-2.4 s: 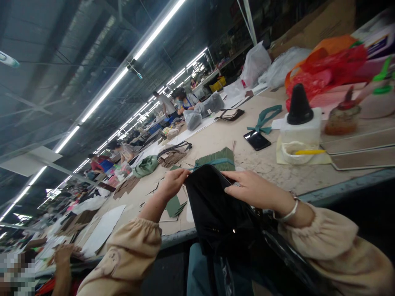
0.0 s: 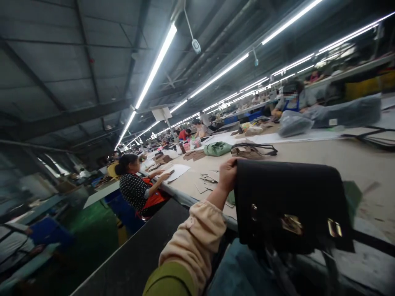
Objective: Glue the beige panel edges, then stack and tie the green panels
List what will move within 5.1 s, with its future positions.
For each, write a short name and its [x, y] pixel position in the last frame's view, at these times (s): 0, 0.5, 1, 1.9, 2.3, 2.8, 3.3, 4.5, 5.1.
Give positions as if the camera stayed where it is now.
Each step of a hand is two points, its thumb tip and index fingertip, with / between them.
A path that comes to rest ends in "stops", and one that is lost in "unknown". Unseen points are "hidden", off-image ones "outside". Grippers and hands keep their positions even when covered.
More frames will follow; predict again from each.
black handbag with gold clasp: [290, 206] [272, 215] outside [362, 259] [354, 245] [338, 229] [347, 237] [344, 230] [343, 229]
left hand: [241, 166]/[248, 164] [228, 180]/[235, 190] unknown

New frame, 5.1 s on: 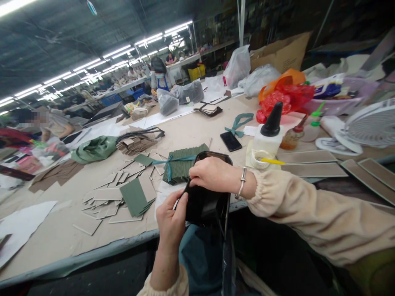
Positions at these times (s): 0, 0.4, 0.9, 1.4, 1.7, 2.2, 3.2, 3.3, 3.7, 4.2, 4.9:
black handbag with gold clasp: [207, 199] [210, 198] [208, 198] [208, 198] [207, 198] [204, 197] [204, 194] [205, 194] [203, 194] [204, 195] [205, 191]
left hand: [186, 195]/[187, 192] [186, 194]/[187, 195] [187, 194]/[187, 196] [186, 195]/[187, 197] [185, 194]/[185, 197] [191, 178]/[185, 189] [191, 178]/[183, 190] [192, 178]/[184, 190] [189, 177]/[182, 189] [191, 177]/[182, 188] [197, 163]/[191, 174]
right hand: [191, 183]/[196, 180] [197, 175]/[199, 174] [197, 171]/[199, 169] [197, 170]/[192, 168] [196, 170]/[193, 169] [195, 170]/[192, 166] [202, 158]/[199, 161] [202, 158]/[199, 161] [201, 159]/[198, 159] [202, 156]/[201, 160] [208, 156]/[205, 152]

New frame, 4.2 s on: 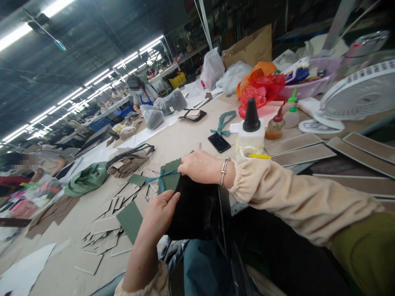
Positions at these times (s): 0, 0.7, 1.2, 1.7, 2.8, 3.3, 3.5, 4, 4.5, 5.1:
black handbag with gold clasp: [194, 210] [195, 205] [196, 205] [196, 205] [205, 208] [216, 209] [202, 230] [193, 232] [201, 232] [194, 227]
left hand: [178, 193]/[171, 208] [183, 177]/[179, 190] [186, 177]/[181, 189] [186, 176]/[181, 189] [184, 168]/[184, 174] [171, 211]/[174, 225] [163, 252]/[164, 271] [147, 248]/[147, 273] [198, 204]/[189, 207] [184, 196]/[183, 206]
right hand: [185, 169]/[186, 173] [191, 168]/[188, 164] [190, 163]/[192, 166] [189, 162]/[191, 164] [226, 258]/[223, 210] [262, 200]/[238, 171] [244, 200]/[222, 186] [215, 203]/[205, 192] [202, 195]/[199, 191] [195, 192]/[193, 189]

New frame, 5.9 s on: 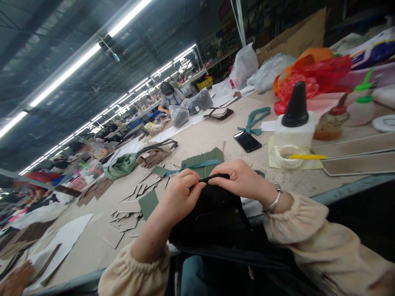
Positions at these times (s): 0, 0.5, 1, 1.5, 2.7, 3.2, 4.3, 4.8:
black handbag with gold clasp: [211, 219] [206, 220] [204, 218] [206, 227] [223, 212] [224, 212] [220, 212] [218, 218]
left hand: [203, 183]/[200, 194] [186, 188]/[182, 200] [184, 187]/[180, 199] [185, 190]/[184, 201] [190, 189]/[189, 201] [205, 190]/[195, 187] [195, 174]/[192, 184] [194, 175]/[193, 181]
right hand: [210, 181]/[209, 182] [210, 178]/[209, 180] [208, 178]/[209, 181] [202, 186]/[203, 184] [221, 170]/[225, 173] [220, 170]/[225, 171] [220, 172]/[225, 174] [212, 175]/[223, 176]

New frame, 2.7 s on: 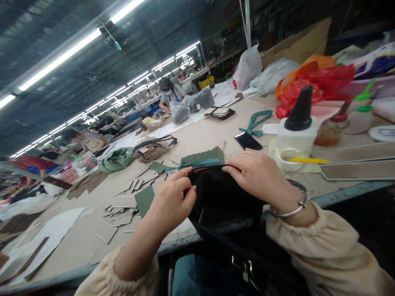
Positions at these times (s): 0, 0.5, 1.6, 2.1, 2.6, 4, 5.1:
black handbag with gold clasp: [227, 210] [227, 210] [223, 211] [221, 216] [218, 232] [245, 232] [246, 236]
left hand: [194, 186]/[192, 198] [209, 187]/[198, 184] [199, 171]/[195, 181] [198, 172]/[196, 178] [194, 184]/[193, 189] [214, 177]/[215, 176] [218, 165]/[217, 166]
right hand: [226, 168]/[230, 171] [225, 168]/[229, 170] [225, 170]/[230, 173] [217, 172]/[227, 174] [202, 182]/[208, 183] [230, 177]/[241, 184] [230, 177]/[239, 181]

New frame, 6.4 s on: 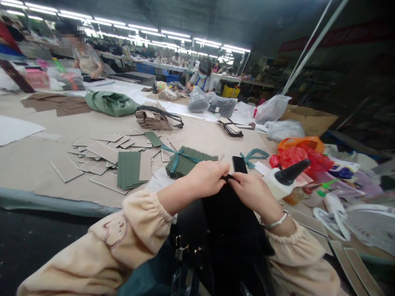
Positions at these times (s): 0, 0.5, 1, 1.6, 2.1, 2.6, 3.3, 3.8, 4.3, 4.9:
black handbag with gold clasp: [222, 232] [221, 231] [225, 235] [224, 233] [219, 231] [219, 230] [219, 230] [219, 228] [217, 222] [217, 224]
left hand: [222, 181]/[226, 174] [201, 180]/[207, 179] [213, 182]/[210, 185] [211, 179]/[210, 185] [210, 182]/[209, 183] [210, 178]/[207, 181] [209, 175]/[206, 178] [209, 175]/[205, 180] [201, 180]/[203, 175] [205, 176]/[204, 178]
right hand: [231, 179]/[232, 186] [229, 183]/[229, 188] [232, 183]/[231, 189] [228, 184]/[227, 183] [222, 179]/[221, 181] [220, 180]/[217, 176] [219, 176]/[218, 178] [217, 177]/[218, 177] [217, 174]/[217, 178] [215, 174]/[216, 177]

